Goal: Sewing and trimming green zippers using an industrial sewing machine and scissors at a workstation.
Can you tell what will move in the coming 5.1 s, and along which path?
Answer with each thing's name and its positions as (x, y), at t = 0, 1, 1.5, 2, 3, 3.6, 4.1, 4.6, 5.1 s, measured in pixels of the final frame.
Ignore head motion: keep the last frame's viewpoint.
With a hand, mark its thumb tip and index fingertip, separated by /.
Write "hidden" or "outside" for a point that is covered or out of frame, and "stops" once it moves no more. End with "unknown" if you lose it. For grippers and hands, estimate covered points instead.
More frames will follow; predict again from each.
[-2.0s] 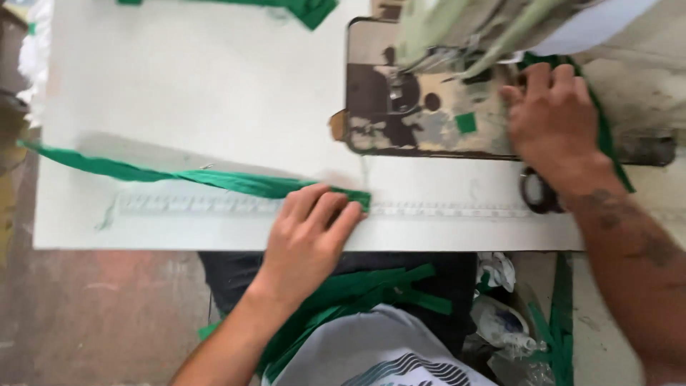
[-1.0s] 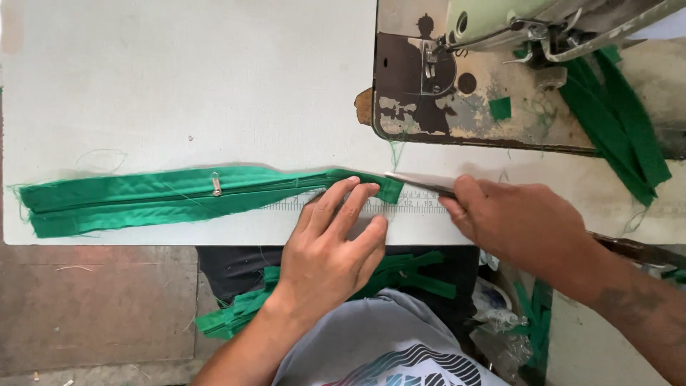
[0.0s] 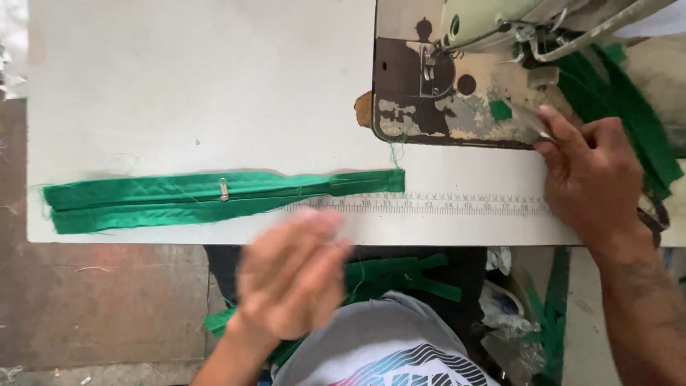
green zipper: (223, 198) outside outside hidden hidden hidden hidden hidden hidden
large metal scissors: (555, 139) (618, 160) stops
green zipper: hidden hidden hidden (341, 282) (248, 119) (261, 134) (256, 186) (279, 140) (294, 135)
right hand: (542, 149)/(543, 113) outside outside (411, 299)/(397, 273) (425, 157)/(419, 110) (417, 222)/(432, 150) (443, 208)/(447, 192) (506, 94)/(518, 62) (601, 95)/(624, 72)

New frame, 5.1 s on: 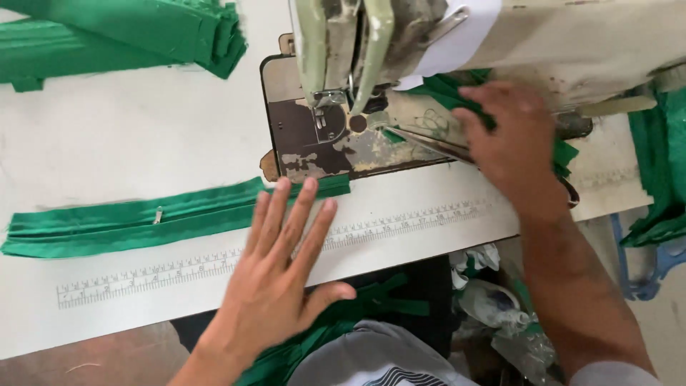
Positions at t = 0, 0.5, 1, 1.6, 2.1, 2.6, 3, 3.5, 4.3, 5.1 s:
green zipper: (182, 214) (179, 222) (179, 222) (179, 222) (179, 222) (185, 219) (173, 217) (186, 169) (174, 171) (176, 173)
green fabric strip: hidden (523, 128) (538, 280) (302, 250) (290, 257) (255, 206) (229, 192) (229, 132) (221, 144) (225, 149)
left hand: (355, 292)/(335, 204) (378, 298)/(373, 247) (473, 366)/(455, 239) (304, 267)/(313, 215) (286, 268)/(297, 226) (233, 213)/(230, 191) (305, 213)/(316, 193) (308, 176)/(320, 154) (306, 168)/(315, 152) (301, 174)/(319, 151)
right hand: (459, 111)/(468, 90) (441, 112)/(445, 96) (611, 272)/(632, 250) (348, 324)/(364, 253) (390, 239)/(388, 203) (338, 208)/(349, 183) (341, 217)/(347, 172) (344, 179)/(343, 133) (336, 198)/(327, 150) (345, 166)/(330, 145)

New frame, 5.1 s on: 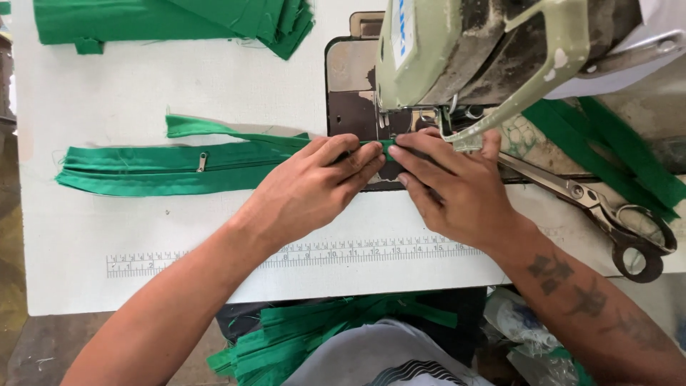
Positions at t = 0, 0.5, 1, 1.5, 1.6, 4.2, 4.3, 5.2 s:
green zipper: (227, 166) (227, 168) (224, 162) (227, 154) (226, 155) (211, 147) (213, 146) (172, 286)
green fabric strip: (279, 140) (279, 141) (271, 122) (273, 115) (269, 112) (248, 101) (254, 99) (209, 255)
left hand: (355, 177)/(380, 156) (354, 174)/(381, 154) (350, 158)/(377, 135) (352, 149)/(375, 128) (353, 152)/(376, 128) (360, 89)/(358, 80) (358, 89)/(359, 84) (272, 224)/(296, 195)
right hand: (406, 175)/(393, 151) (427, 167)/(396, 151) (435, 163)/(388, 141) (432, 163)/(390, 135) (426, 161)/(397, 124) unknown

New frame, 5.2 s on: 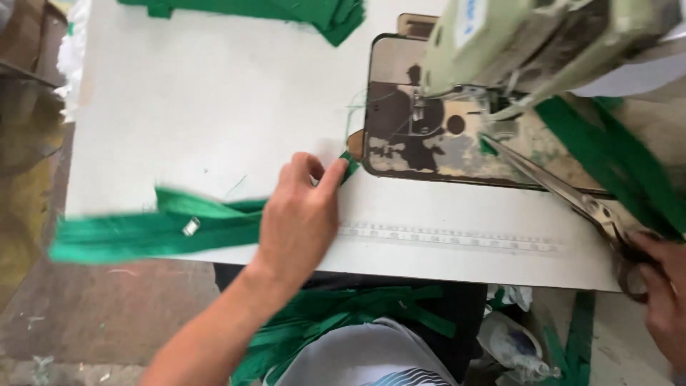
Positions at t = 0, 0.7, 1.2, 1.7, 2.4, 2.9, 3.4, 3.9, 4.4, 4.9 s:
large metal scissors: (595, 209) (411, 280) (443, 315) (403, 294) (473, 298) (559, 227) (586, 169) stops
green zipper: (214, 228) (251, 266) (210, 244) (213, 238) (185, 213) (190, 209) (200, 212) (202, 214) (249, 179) (245, 195)
green fabric strip: (252, 206) (258, 247) (235, 217) (235, 212) (232, 179) (244, 176) (247, 193) (406, 242) (502, 198) (493, 197)
left hand: (312, 188)/(340, 163) (343, 188)/(333, 179) (333, 204)/(326, 202) (332, 203)/(328, 201) (321, 220)/(319, 227) (322, 223)/(328, 222) (231, 178)/(219, 183) (322, 211)/(322, 169) (341, 213)/(387, 202) (376, 220)/(400, 193)
right hand: (642, 264)/(636, 231) (489, 345)/(443, 294) (482, 371)/(473, 338) (408, 383)/(425, 314) (481, 294)/(456, 266) (566, 291)/(577, 225) (544, 230)/(542, 196) (389, 252)/(379, 237) (486, 203)/(452, 192) (456, 131)/(454, 104)

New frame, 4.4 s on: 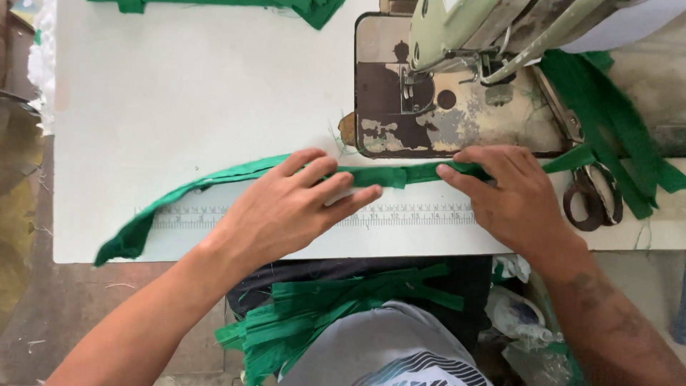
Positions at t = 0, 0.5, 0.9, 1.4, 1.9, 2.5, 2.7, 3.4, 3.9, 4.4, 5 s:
green zipper: (238, 174) (235, 190) (230, 187) (229, 188) (237, 191) (239, 200) (248, 210) (236, 212) (231, 209) (227, 203) (196, 204)
green fabric strip: (493, 169) (485, 168) (514, 165) (495, 166) (514, 152) (484, 139) (447, 124) (438, 145) (421, 143) (374, 170) (363, 159)
left hand: (335, 200)/(380, 184) (371, 203)/(392, 174) (374, 227)/(388, 173) (374, 240)/(391, 173) (378, 244)/(399, 184) (384, 251)/(404, 185) (396, 252)/(414, 185) (385, 231)/(389, 206) (367, 197)/(432, 185) (356, 188)/(357, 184) (354, 180)/(373, 182)
right hand: (478, 177)/(443, 169) (442, 107)/(438, 79) (423, 113)/(417, 117) (527, 81)/(540, 85) (431, 170)/(471, 154) (444, 172)/(455, 179) (421, 182)/(437, 174) (386, 230)/(412, 189) (382, 229)/(409, 196) (388, 231)/(419, 187) (394, 227)/(415, 189)

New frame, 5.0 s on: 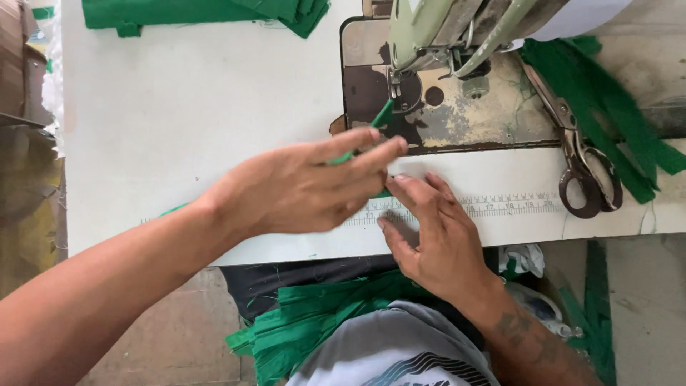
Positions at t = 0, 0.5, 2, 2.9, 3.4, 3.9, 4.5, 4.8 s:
large metal scissors: (566, 120) (566, 120) (560, 123) (490, 307) (460, 280) (451, 275) (526, 101) (527, 102)
green zipper: (184, 209) (243, 207) (255, 210) (285, 212) (275, 208) (281, 202) (341, 243) (356, 212)
green fabric strip: (345, 157) (322, 191) (279, 196) (291, 204) (283, 200) (286, 193) (330, 222) (268, 158)
left hand: (337, 177)/(357, 179) (315, 220)/(292, 186) (353, 191)/(364, 177) (346, 179)/(360, 166) (344, 188)/(364, 165) (351, 185)/(358, 174) (381, 197)/(386, 189) (266, 120)/(273, 103)
right hand: (382, 222)/(398, 183) (379, 212)/(375, 188) (565, 175)/(591, 144) (544, 356)/(501, 304) (498, 355)/(475, 285) (462, 342)/(463, 276) (539, 149)/(523, 106) (394, 191)/(389, 138)

